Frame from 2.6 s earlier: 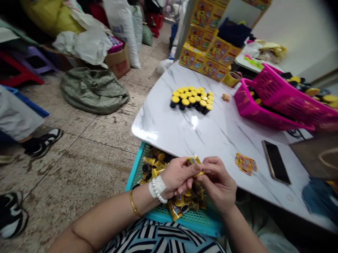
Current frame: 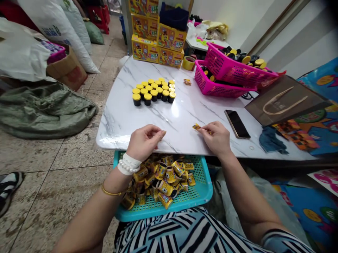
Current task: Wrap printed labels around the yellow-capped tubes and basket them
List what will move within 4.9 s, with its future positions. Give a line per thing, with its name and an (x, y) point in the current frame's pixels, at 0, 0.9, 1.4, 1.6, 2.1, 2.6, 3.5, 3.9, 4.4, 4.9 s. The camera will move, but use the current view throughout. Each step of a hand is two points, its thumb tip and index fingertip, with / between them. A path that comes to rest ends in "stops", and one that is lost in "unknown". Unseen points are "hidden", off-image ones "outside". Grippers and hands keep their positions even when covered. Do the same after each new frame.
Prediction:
black tube with yellow cap: hidden hidden hidden hidden hidden hidden (149, 118) (148, 122) (146, 127) (147, 130)
yellow printed label sleeve: (197, 127) (163, 152) (165, 148) (165, 149) (156, 148) (130, 132) (139, 122) (139, 126) (136, 129) (145, 129)
left hand: (167, 131)/(163, 134) (163, 146)/(161, 154) (155, 153)/(160, 155) (155, 152)/(160, 153) (155, 153)/(156, 152) (129, 128)/(130, 132) (135, 119)/(135, 122) (137, 123)/(142, 128) (147, 131)/(146, 127) (153, 127)/(153, 126)
right hand: (200, 127)/(201, 130) (161, 148)/(164, 151) (166, 141)/(170, 154) (168, 143)/(169, 155) (159, 151)/(159, 155) (145, 104)/(148, 100) (149, 120)/(152, 113) (146, 128)/(151, 118) (149, 134)/(147, 122) (154, 134)/(150, 126)

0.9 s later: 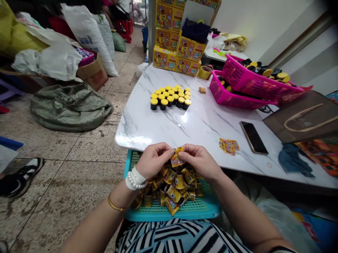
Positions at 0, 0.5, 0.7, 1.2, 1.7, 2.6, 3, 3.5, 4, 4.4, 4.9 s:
black tube with yellow cap: hidden hidden hidden hidden hidden (166, 122) (165, 126) (163, 131) (163, 133) (168, 129) (169, 126)
yellow printed label sleeve: (177, 157) (178, 153) (179, 154) (170, 153) (147, 134) (155, 125) (156, 129) (153, 132) (161, 133) (166, 129) (168, 126)
left hand: (177, 152)/(174, 159) (170, 157)/(174, 160) (170, 156)/(174, 158) (169, 157)/(170, 156) (149, 131)/(147, 134) (154, 122)/(153, 125) (156, 126)/(159, 132) (165, 135)/(163, 131) (170, 132)/(169, 130) (171, 126)/(168, 131) (170, 125)/(169, 122)
right hand: (176, 153)/(178, 157) (182, 147)/(183, 161) (183, 149)/(182, 161) (173, 156)/(172, 160) (162, 110)/(165, 106) (168, 125)/(170, 119) (164, 132)/(169, 123) (166, 138)/(165, 126) (169, 139)/(167, 130) (174, 135)/(172, 127) (173, 132)/(173, 124)

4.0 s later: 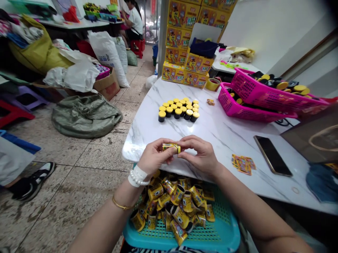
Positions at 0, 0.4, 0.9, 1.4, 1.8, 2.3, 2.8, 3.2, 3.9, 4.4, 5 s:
black tube with yellow cap: (172, 148) (176, 144) (177, 141) (177, 146) (183, 148) (183, 152) (180, 159) (198, 170) (201, 187) (209, 225) (209, 225)
yellow printed label sleeve: (170, 148) (174, 144) (176, 141) (177, 146) (181, 147) (182, 151) (179, 159) (199, 169) (202, 185) (209, 224) (209, 224)
yellow printed label sleeve: hidden hidden hidden hidden hidden hidden hidden hidden hidden (234, 157) (189, 162)
left hand: (179, 147)/(178, 144) (180, 141)/(177, 145) (179, 139)/(178, 135) (185, 145)/(183, 145) (186, 141)/(187, 150) (183, 141)/(185, 154) (180, 146)/(181, 165) (200, 162)/(194, 185) (214, 182)/(206, 197) (215, 176)/(208, 172) (190, 153)/(190, 156)
right hand: (178, 154)/(176, 145) (183, 150)/(181, 141) (182, 146)/(182, 137) (185, 142)/(181, 143) (190, 149)/(192, 145) (188, 155)/(186, 148) (183, 164)/(183, 161) (205, 188)/(201, 187) (216, 200)/(213, 199) (235, 156)/(234, 158) (191, 158)/(188, 157)

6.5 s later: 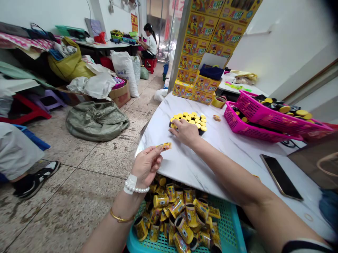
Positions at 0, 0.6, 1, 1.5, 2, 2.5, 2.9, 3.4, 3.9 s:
black tube with yellow cap: (173, 127) (182, 140) (184, 147) (183, 157) (189, 164) (195, 167) (199, 176) (208, 193) (201, 202)
yellow printed label sleeve: (165, 146) (171, 144) (174, 148) (174, 157) (186, 164) (193, 167) (199, 176) (206, 190) (201, 201)
left hand: (165, 146)/(163, 148) (168, 145)/(168, 146) (173, 146)/(170, 148) (180, 159)/(177, 149) (195, 163)/(195, 158) (196, 172)/(196, 162) (200, 171)/(196, 180) (216, 188)/(208, 195) (209, 201)/(202, 194)
right hand: (170, 128)/(173, 122) (185, 142)/(185, 135) (185, 152)/(187, 142) (187, 165)/(188, 153) (191, 171)/(193, 159) (200, 170)/(198, 163) (209, 177)/(201, 169) (215, 203)/(214, 193) (248, 173)/(245, 169)

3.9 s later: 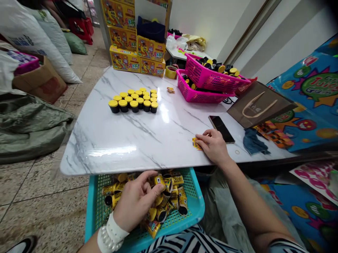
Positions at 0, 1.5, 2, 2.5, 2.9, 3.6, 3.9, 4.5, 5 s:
black tube with yellow cap: (114, 106) (114, 106) (114, 106) (114, 106) (114, 106) (120, 140) (122, 149) (130, 151) (134, 149)
yellow printed label sleeve: (197, 143) (141, 146) (141, 151) (121, 153) (97, 156) (91, 158) (101, 159) (107, 159) (106, 156)
left hand: (163, 182)/(160, 176) (126, 150)/(132, 153) (133, 152)/(135, 151) (124, 156)/(125, 154) (98, 157)/(99, 156) (92, 159)/(91, 166) (102, 161)/(104, 163) (108, 164)/(106, 165) (106, 157)/(106, 164)
right hand: (198, 139)/(196, 136) (143, 141)/(149, 149) (144, 148)/(147, 155) (127, 154)/(132, 160) (114, 110)/(106, 103) (119, 141)/(117, 135) (120, 153)/(119, 143) (125, 150)/(131, 148) (133, 150)/(134, 143)

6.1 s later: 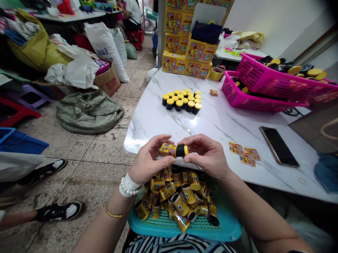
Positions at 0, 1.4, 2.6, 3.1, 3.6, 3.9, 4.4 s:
black tube with yellow cap: (180, 150) (191, 153) (191, 154) (194, 155) (196, 178) (193, 190) hidden
yellow printed label sleeve: (168, 150) (187, 151) (190, 152) (192, 155) (191, 177) (188, 189) hidden
left hand: (176, 160)/(172, 140) (196, 144)/(190, 149) (195, 142)/(191, 154) (196, 159)/(194, 151) (194, 175)/(195, 173) (187, 180)/(187, 185) (184, 176)/(178, 166)
right hand: (183, 161)/(186, 146) (195, 164)/(193, 148) (197, 161)/(195, 154) (199, 163)/(199, 151) (199, 189)/(197, 166) (198, 197)/(199, 197) (236, 143)/(235, 146)

